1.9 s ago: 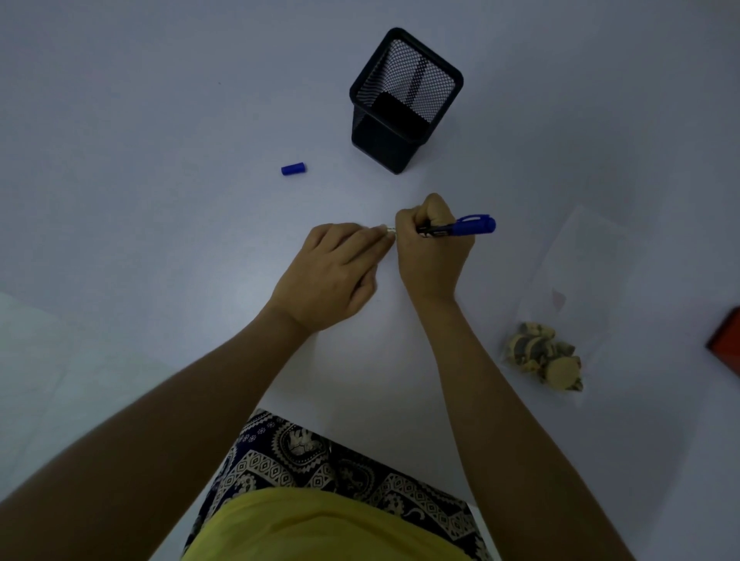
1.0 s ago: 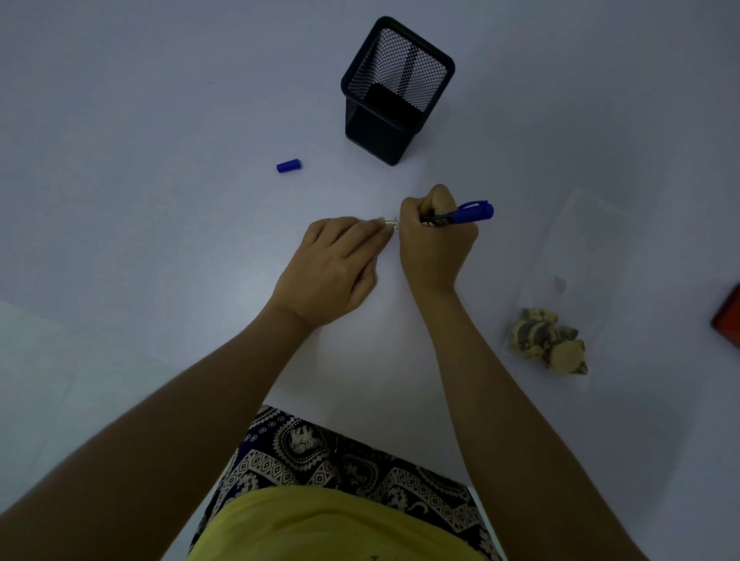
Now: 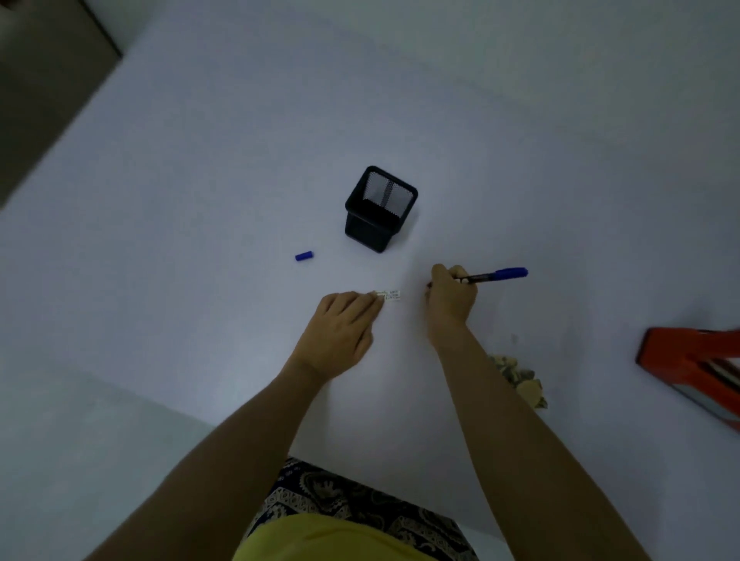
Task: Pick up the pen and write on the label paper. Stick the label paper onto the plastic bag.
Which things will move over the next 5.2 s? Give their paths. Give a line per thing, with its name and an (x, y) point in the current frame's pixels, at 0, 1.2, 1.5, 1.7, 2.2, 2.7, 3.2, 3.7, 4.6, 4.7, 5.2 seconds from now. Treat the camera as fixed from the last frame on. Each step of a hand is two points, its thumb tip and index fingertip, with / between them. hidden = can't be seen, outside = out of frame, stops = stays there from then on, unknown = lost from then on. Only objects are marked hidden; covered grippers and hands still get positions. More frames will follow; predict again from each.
blue marker pen: (481, 278) (505, 293) (496, 265) (517, 236) (535, 188) (536, 173) (511, 165) (504, 144) (353, 170) (362, 195) (357, 204)
small blue pen cap: (304, 256) (307, 261) (366, 238) (373, 193) (380, 154) (381, 156) (384, 155) (400, 154) hidden hidden hidden
left hand: (369, 326)/(376, 300) (302, 266)/(300, 260) (361, 243)/(368, 220) (365, 195)/(383, 176) (359, 143)/(380, 124) (358, 160)/(387, 131) (360, 150)/(392, 133) (382, 149)/(407, 129) (365, 165)/(368, 163) (367, 169)/(370, 161) (371, 279)/(378, 264)
right hand: (439, 272)/(445, 282) (458, 255)/(466, 291) (445, 233)/(432, 223) (441, 197)/(441, 192) (437, 155)/(437, 148) (440, 137)/(436, 135) (415, 137)/(412, 137) (414, 118)/(428, 141) (409, 278)/(417, 270) (403, 283)/(410, 274) (393, 296)/(404, 286)

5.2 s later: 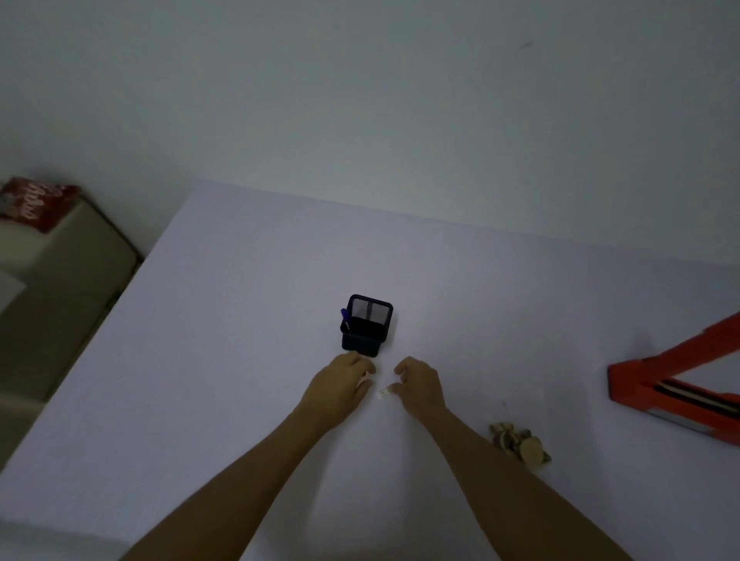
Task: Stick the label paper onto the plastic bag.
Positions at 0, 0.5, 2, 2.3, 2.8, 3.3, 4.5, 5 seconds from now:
small white label sticker: (383, 392) (396, 384) (393, 285) (397, 288) (390, 281) (388, 300) (327, 319) hidden
left hand: (370, 380)/(373, 366) (394, 388)/(391, 373) (380, 289)/(391, 280) (386, 287)/(397, 280) (388, 290)/(398, 284) (386, 304)/(390, 304) (321, 312)/(326, 314) (414, 329)/(422, 330)
right hand: (391, 389)/(398, 378) (399, 384)/(400, 376) (409, 278)/(381, 284) (402, 289)/(393, 278) (400, 285)/(388, 282) (394, 301)/(381, 299) (391, 371)/(384, 360) (427, 340)/(414, 335)

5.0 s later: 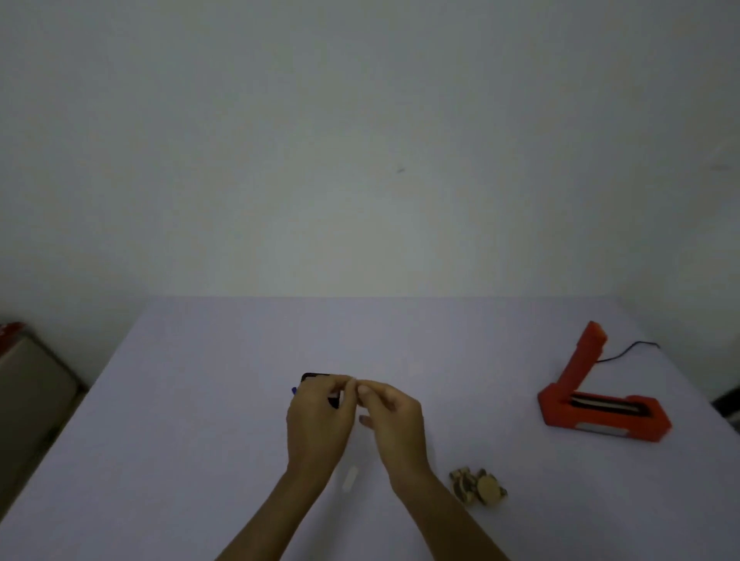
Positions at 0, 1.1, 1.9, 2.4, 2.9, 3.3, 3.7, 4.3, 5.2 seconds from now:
small white label sticker: hidden (475, 420) (466, 431) (466, 435) (465, 432) (467, 433) (466, 433) (467, 434) (456, 411)
clear plastic bag of wooden pieces: (474, 467) (474, 467) (474, 467) (474, 467) (474, 467) (474, 467) (474, 467) (474, 467) (454, 439)
left hand: (351, 381)/(358, 381) (481, 438)/(486, 423) (455, 424)/(451, 429) (458, 430)/(454, 434) (457, 428)/(452, 428) (465, 430)/(453, 430) (456, 429)/(448, 430) (456, 427)/(450, 428) (440, 429)/(439, 430)
right hand: (362, 388)/(350, 385) (489, 427)/(483, 428) (476, 427)/(476, 429) (474, 433)/(477, 435) (471, 429)/(485, 431) (476, 431)/(484, 429) (475, 434)/(485, 428) (476, 426)/(484, 424) (475, 461)/(481, 429)

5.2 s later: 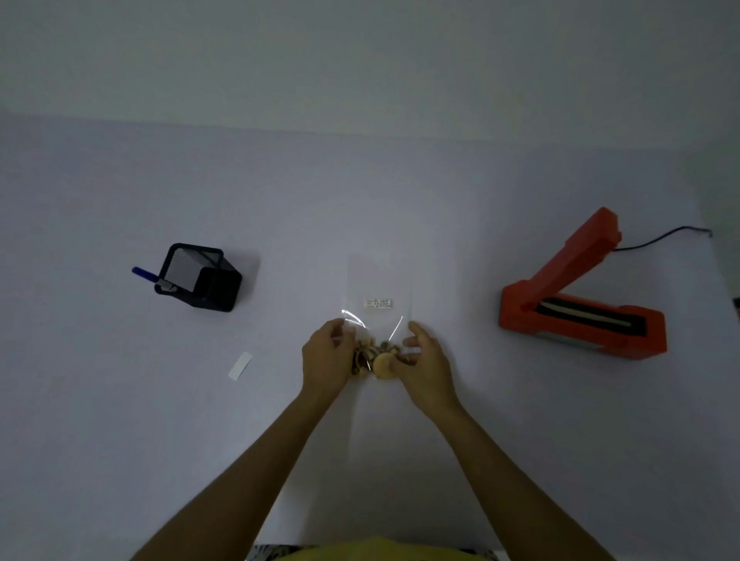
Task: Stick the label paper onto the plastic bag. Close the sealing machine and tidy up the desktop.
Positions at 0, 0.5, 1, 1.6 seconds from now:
small white label sticker: (378, 303) (357, 223) (357, 216) (359, 239)
clear plastic bag of wooden pieces: (377, 330) (358, 244) (358, 237) (359, 261)
left hand: (347, 325)/(351, 323) (338, 252)/(326, 241) (335, 246)/(320, 230) (378, 291)/(372, 277)
right hand: (387, 361)/(409, 324) (366, 269)/(390, 240) (366, 248)/(397, 229) (400, 344)/(427, 309)

